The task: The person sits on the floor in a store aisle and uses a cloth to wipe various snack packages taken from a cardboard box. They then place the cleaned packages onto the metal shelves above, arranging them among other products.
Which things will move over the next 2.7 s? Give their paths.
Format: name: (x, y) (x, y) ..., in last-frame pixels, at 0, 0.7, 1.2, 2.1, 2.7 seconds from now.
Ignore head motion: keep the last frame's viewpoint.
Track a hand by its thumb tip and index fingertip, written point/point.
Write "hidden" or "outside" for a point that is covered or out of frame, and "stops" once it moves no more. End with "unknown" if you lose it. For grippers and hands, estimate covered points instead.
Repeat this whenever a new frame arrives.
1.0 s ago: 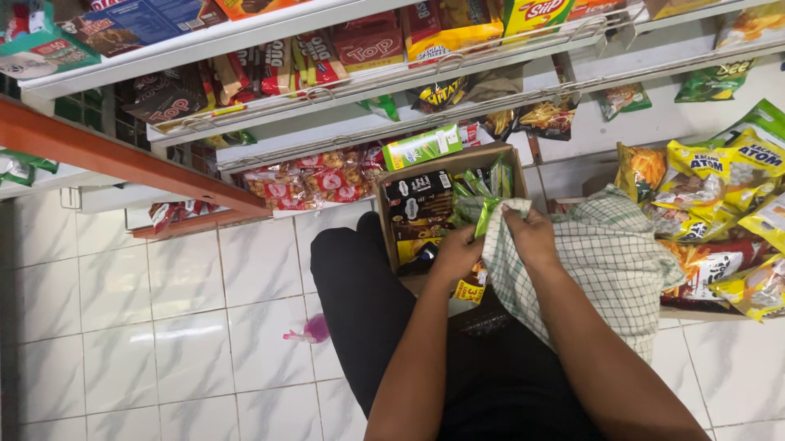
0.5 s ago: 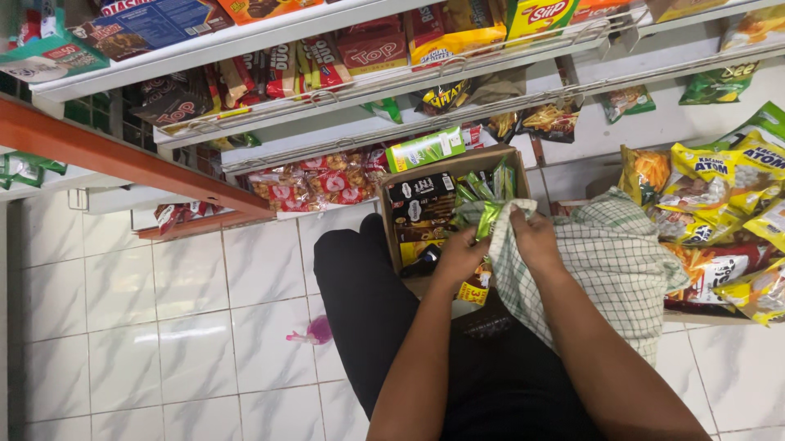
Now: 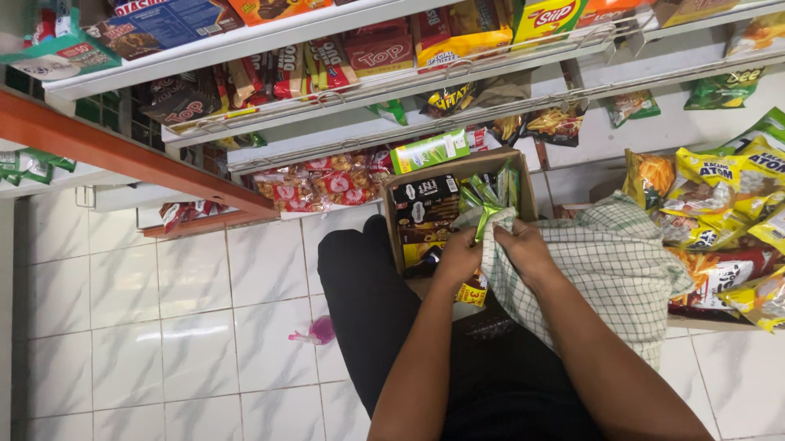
white checkered cloth: (599, 273) (599, 274) (587, 273) (577, 259) (571, 269)
small light green snack packet: (485, 223) (488, 217) (434, 214) (425, 209) (418, 205)
left hand: (489, 241)/(490, 235) (484, 230)/(488, 226) (422, 215)/(429, 218) (454, 222)/(490, 218) (410, 213)/(440, 204)
right hand: (496, 228)/(489, 226) (503, 219)/(496, 223) (457, 265)/(457, 262) (465, 240)/(471, 208) (446, 279)/(438, 252)

